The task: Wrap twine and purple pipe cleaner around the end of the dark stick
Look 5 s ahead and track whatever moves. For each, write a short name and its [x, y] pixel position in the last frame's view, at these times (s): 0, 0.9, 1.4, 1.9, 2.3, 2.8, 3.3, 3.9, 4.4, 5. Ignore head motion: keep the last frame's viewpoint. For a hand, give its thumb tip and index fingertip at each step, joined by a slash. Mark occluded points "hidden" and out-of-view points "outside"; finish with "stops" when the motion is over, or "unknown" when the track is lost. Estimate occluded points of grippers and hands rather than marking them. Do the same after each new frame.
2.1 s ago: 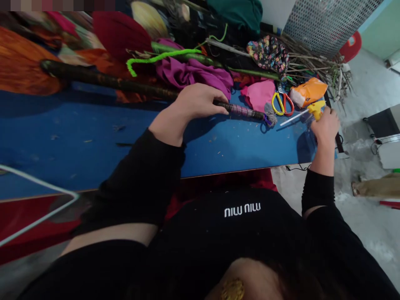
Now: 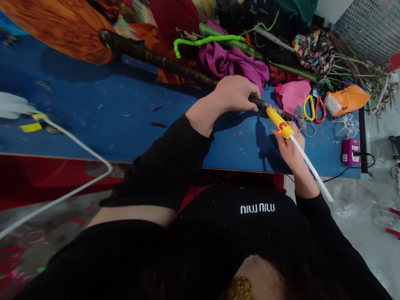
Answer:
yellow hot glue gun: [279, 123] [280, 125] [283, 126] [279, 124] [276, 124] [277, 126] [284, 129] [291, 133] [287, 131] [287, 131]
right hand: [274, 130]/[278, 127] [275, 130]/[280, 130] [276, 131]/[282, 131] [273, 128]/[279, 129] [270, 128]/[277, 127] [272, 130]/[277, 131] [277, 133]/[284, 134] [284, 136]/[290, 138] [280, 133]/[287, 136] [280, 134]/[287, 136]

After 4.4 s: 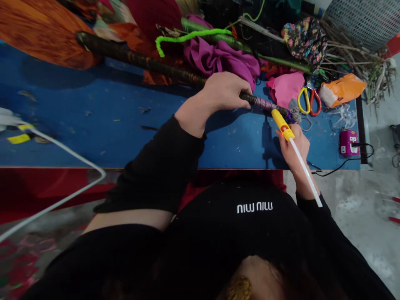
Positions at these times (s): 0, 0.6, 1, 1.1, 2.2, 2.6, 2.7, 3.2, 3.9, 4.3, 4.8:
dark stick with orange fabric leaf: [151, 64] [151, 64] [152, 65] [152, 64] [162, 69] [165, 70] stops
yellow hot glue gun: [283, 126] [283, 125] [276, 123] [281, 124] [344, 112] [347, 115] stops
strand of grey twine: [305, 123] [305, 123] [305, 123] [305, 123] hidden hidden hidden [304, 117] [282, 120] [282, 123] [274, 134]
left hand: [248, 105]/[251, 100] [250, 105]/[251, 98] [248, 105]/[250, 98] [246, 105]/[250, 99] [248, 107]/[249, 99] [254, 91]/[247, 95] [252, 89]/[245, 96] [255, 96]/[254, 91] [277, 120]/[275, 122] [279, 134]/[275, 135] [264, 132]/[264, 135]
right hand: [276, 129]/[284, 131] [276, 129]/[284, 132] [270, 128]/[278, 128] [274, 129]/[283, 131] [345, 125]/[345, 115] [305, 115]/[302, 111] [302, 113]/[300, 112] [313, 104]/[311, 103] [296, 110]/[293, 110] [293, 112]/[291, 112] [288, 124]/[286, 122]

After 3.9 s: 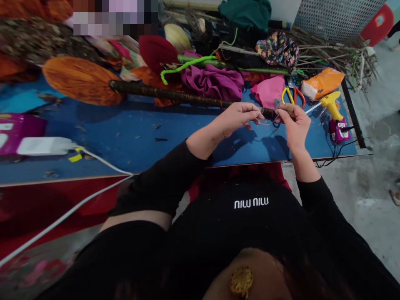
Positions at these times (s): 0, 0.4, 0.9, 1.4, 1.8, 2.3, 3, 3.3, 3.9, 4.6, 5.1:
strand of grey twine: [269, 118] [270, 120] [265, 132] [257, 121] [253, 113] [253, 112] [254, 112] [254, 111] [255, 109] [248, 107] [254, 109]
left hand: [263, 118]/[261, 120] [266, 130]/[264, 131] [254, 131]/[255, 134] [254, 119]/[258, 122] [243, 111]/[246, 112] [243, 110]/[240, 111] [245, 112]/[240, 111] [242, 107]/[240, 106] stops
right hand: [278, 106]/[277, 107] [276, 109]/[275, 109] [275, 120]/[274, 119] [249, 121]/[251, 113] [257, 113]/[259, 115] [260, 113]/[262, 117] [260, 113]/[262, 115] [261, 109]/[264, 114] [265, 113]/[267, 104] [246, 123]/[245, 103] [256, 120]/[256, 102]

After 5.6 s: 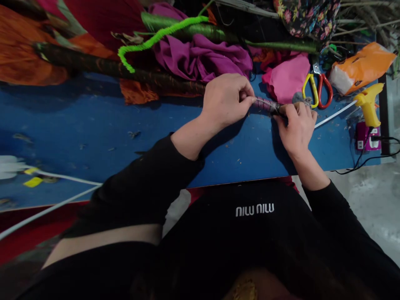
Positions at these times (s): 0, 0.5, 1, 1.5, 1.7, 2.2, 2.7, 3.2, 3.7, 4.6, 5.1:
strand of grey twine: [266, 104] [268, 104] [267, 103] [266, 103] [267, 103] [261, 101] [258, 100] [257, 102] [256, 100] [257, 100] [270, 103]
right hand: [276, 114]/[279, 110] [281, 110]/[281, 108] [277, 118]/[273, 102] [275, 119]/[270, 100] [276, 119]/[271, 99] [269, 123]/[261, 98] [265, 124]/[255, 98] [265, 125]/[257, 97] [265, 124]/[258, 95] [264, 127]/[256, 94] [278, 115]/[276, 91]

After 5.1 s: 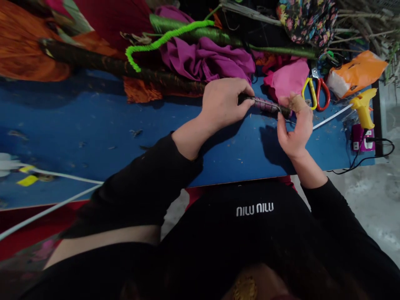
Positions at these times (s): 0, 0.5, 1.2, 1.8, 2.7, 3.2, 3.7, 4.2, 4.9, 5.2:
dark stick with orange fabric leaf: [138, 72] [138, 72] [138, 72] [138, 72] [138, 72] [138, 72] [138, 72] [138, 72] [144, 84] [144, 88]
scissors with red and yellow handles: [316, 88] [316, 88] [327, 82] [300, 139] [279, 142] [276, 140] [293, 144] [327, 109] [317, 92] [316, 93]
strand of grey twine: [270, 105] [275, 108] [281, 107] [272, 102] [278, 106] [278, 105] [268, 101] [279, 108] [278, 110] [275, 109]
left hand: [251, 101]/[252, 97] [255, 97]/[252, 100] [254, 97]/[257, 96] [252, 96]/[255, 96] [252, 94]/[254, 95] [250, 93]/[253, 95] [251, 92]/[252, 92] [256, 96]/[255, 97] [260, 109]/[260, 100] [261, 104]/[258, 101]
right hand: [278, 116]/[277, 93] [321, 121]/[322, 114] [323, 94]/[326, 81] [300, 156]/[293, 133] [292, 131]/[269, 136] [279, 129]/[262, 135] [307, 139]/[279, 135] [315, 112]/[329, 102] [310, 99]/[320, 89] [309, 101]/[320, 89]

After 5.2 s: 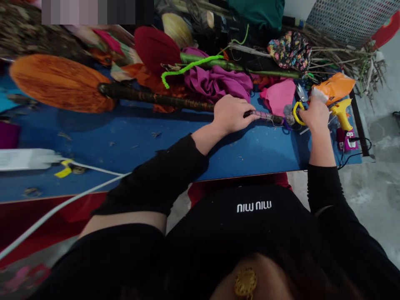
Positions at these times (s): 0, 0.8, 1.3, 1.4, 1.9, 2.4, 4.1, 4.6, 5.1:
dark stick with orange fabric leaf: [166, 101] [164, 100] [167, 104] [166, 104] [165, 107] [158, 104] [162, 94] [158, 91] [156, 94]
strand of grey twine: [269, 118] [265, 115] [262, 116] [261, 115] [262, 120] [271, 119] [278, 103] [272, 94] [269, 95]
purple pipe cleaner: [286, 125] hidden hidden hidden hidden hidden [302, 108] [299, 95] hidden
left hand: [257, 114]/[255, 112] [254, 113]/[256, 109] [244, 110]/[241, 110] [249, 119]/[244, 121] [258, 120]/[247, 126] [269, 124]/[266, 121] [271, 107]/[272, 104] [267, 94]/[270, 90] [265, 99]/[267, 92]
right hand: [299, 111]/[307, 102] [267, 119]/[265, 109] [266, 118]/[263, 115] [266, 117]/[263, 115] [266, 121]/[264, 117] [277, 112]/[272, 111] [276, 89]/[269, 104] [271, 101]/[270, 115] [272, 100]/[268, 102]

